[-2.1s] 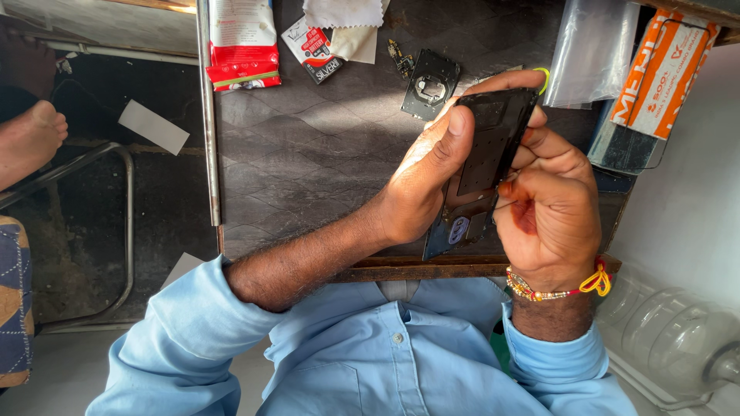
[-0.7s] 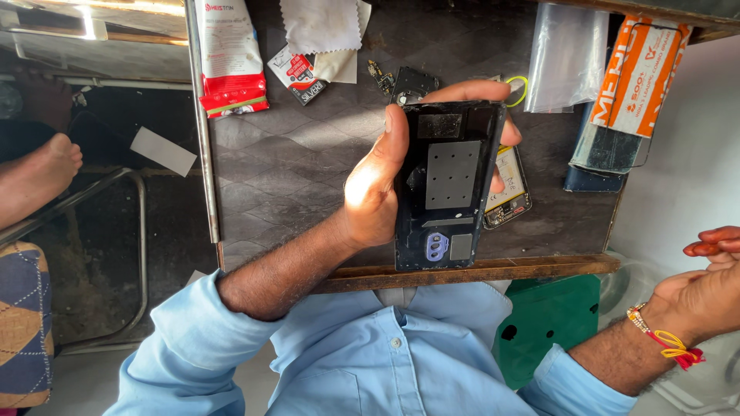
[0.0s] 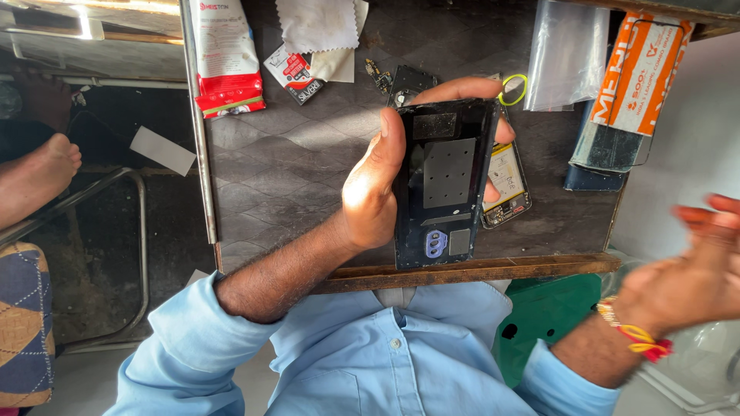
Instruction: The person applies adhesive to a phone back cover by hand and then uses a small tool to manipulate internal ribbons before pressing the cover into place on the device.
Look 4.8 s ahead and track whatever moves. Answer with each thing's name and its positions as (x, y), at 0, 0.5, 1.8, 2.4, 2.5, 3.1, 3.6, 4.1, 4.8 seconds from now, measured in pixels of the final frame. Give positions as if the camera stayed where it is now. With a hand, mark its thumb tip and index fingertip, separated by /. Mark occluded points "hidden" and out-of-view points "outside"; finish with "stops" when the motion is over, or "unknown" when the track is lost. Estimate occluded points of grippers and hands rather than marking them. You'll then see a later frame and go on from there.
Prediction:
black phone back cover: (445, 184) (447, 177) (439, 168) (444, 166) (445, 165) (443, 164) (447, 165) (442, 162) (441, 160)
left hand: (379, 114)/(482, 96) (385, 120)/(476, 89) (375, 122)/(459, 78) (387, 151)/(467, 85) (389, 150)/(468, 85) (384, 138)/(462, 78) (388, 143)/(464, 81) (380, 140)/(461, 78) (378, 138)/(459, 77)
right hand: (727, 214)/(724, 207) (469, 197)/(487, 187) (477, 176)/(472, 174) (481, 174)/(469, 167) (480, 176)/(468, 162) (478, 194)/(462, 161) (480, 180)/(470, 162) (478, 196)/(463, 162) (478, 191)/(466, 160)

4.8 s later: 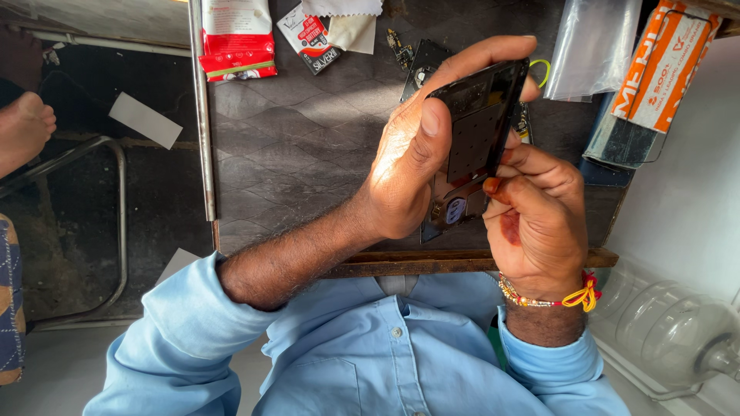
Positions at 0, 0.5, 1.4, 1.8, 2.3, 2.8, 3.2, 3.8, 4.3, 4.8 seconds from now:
black phone back cover: (471, 149) (473, 145) (461, 136) (472, 140) (467, 137) (478, 144) stops
left hand: (426, 122)/(504, 58) (423, 117)/(501, 55) (399, 95)/(482, 38) (426, 115)/(501, 50) (420, 116)/(496, 44) (436, 125)/(510, 61) (427, 128)/(510, 48) (425, 128)/(504, 49) stops
right hand: (499, 183)/(489, 150) (500, 182)/(493, 150) (507, 197)/(479, 173) (492, 187)/(474, 183) (490, 188)/(471, 180) (481, 193)/(466, 182) (499, 203)/(486, 177) (485, 205)/(465, 187) (489, 206)/(479, 193) (490, 204)/(478, 188)

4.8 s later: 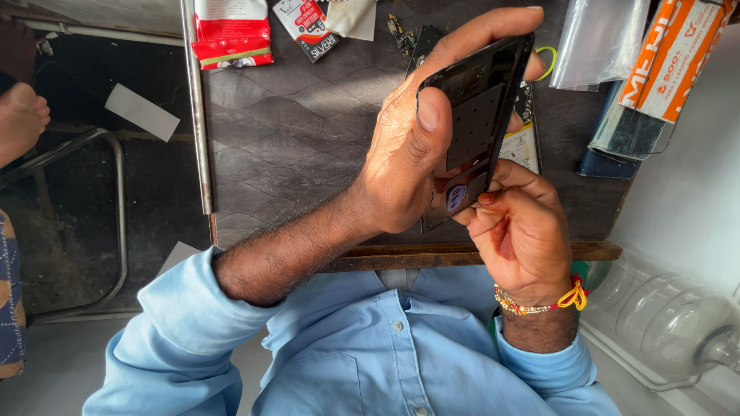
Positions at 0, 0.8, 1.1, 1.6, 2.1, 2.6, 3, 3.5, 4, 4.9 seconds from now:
black phone back cover: (473, 129) (475, 130) (473, 129) (464, 125) (459, 130) (439, 127) (421, 103) (432, 106) (417, 112) (427, 142)
left hand: (422, 114)/(503, 29) (423, 111)/(504, 31) (423, 111)/(504, 31) (417, 111)/(496, 25) (425, 127)/(487, 28) (370, 185)/(439, 23) (311, 90)/outside (319, 78)/outside (330, 92)/outside (372, 216)/(454, 42)
right hand: (489, 196)/(477, 179) (497, 203)/(480, 175) (493, 200)/(480, 179) (496, 193)/(485, 187) (478, 183)/(475, 180) (513, 167)/(495, 163) (736, 235)/(707, 236) (564, 182)/(544, 166) (487, 181)/(490, 174) (499, 157)/(487, 156)

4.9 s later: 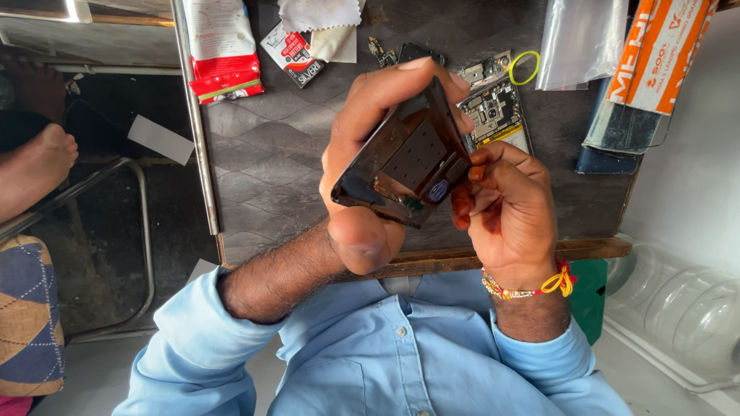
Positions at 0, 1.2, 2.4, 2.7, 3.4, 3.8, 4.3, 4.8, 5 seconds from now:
black phone back cover: (409, 157) (414, 158) (388, 125) (387, 125) (369, 116) (378, 114) (360, 109) (374, 125) (417, 152)
left hand: (331, 240)/(417, 67) (351, 224)/(428, 61) (291, 147)/(357, 39) (288, 155)/(351, 35) (256, 134)/(331, 30) (264, 127)/(333, 26) (236, 121)/(319, 30) (250, 132)/(318, 27) (266, 214)/(334, 34)
right hand: (491, 164)/(479, 163) (488, 172)/(476, 167) (480, 170)/(476, 165) (489, 170)/(485, 168) (474, 160)/(480, 156) (475, 151)/(488, 150) (724, 219)/(672, 216) (449, 205)/(441, 185) (491, 170)/(488, 146)

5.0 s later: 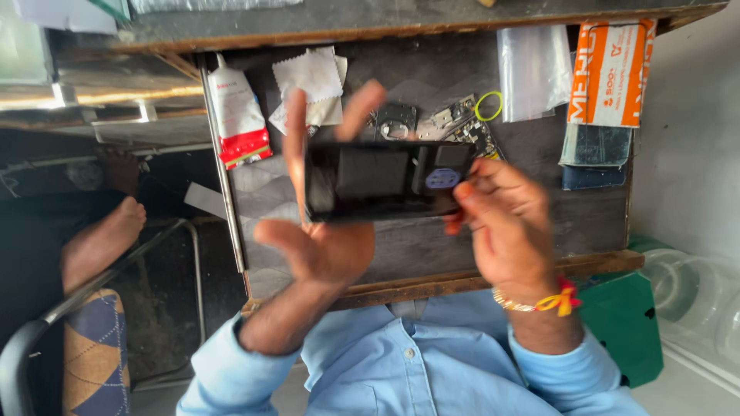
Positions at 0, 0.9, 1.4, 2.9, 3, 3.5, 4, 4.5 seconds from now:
black phone back cover: (388, 180) (414, 245) (402, 244) stops
left hand: (258, 225)/(314, 102) (352, 183)/(444, 207) (352, 192)/(443, 216) (349, 188)/(452, 203) (349, 188)/(452, 202) (359, 201)/(415, 201) (355, 200)/(438, 211) (366, 204)/(428, 217)
right hand: (466, 191)/(462, 171) (404, 193)/(397, 179) (384, 191)/(383, 184) (638, 192)/(633, 194) (559, 193)/(560, 191) (382, 189)/(385, 183) (406, 183)/(401, 179) (394, 189)/(398, 180)

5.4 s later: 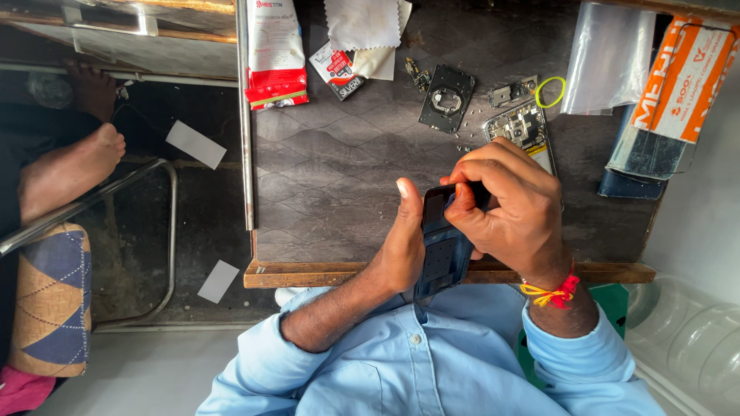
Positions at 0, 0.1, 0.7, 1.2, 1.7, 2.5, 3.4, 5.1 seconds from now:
left hand: (403, 188)/(463, 210) (403, 187)/(461, 206) (395, 190)/(474, 220) (397, 187)/(483, 214) (396, 188)/(475, 218) (468, 209)/(471, 197) (462, 206)/(460, 181) (472, 211)/(468, 182)
right hand: (450, 182)/(460, 174) (451, 181)/(459, 174) (455, 185)/(460, 176) (467, 190)/(464, 179) (460, 188)/(460, 176) (483, 181)/(483, 172) (459, 184)/(472, 171) outside/(731, 199)

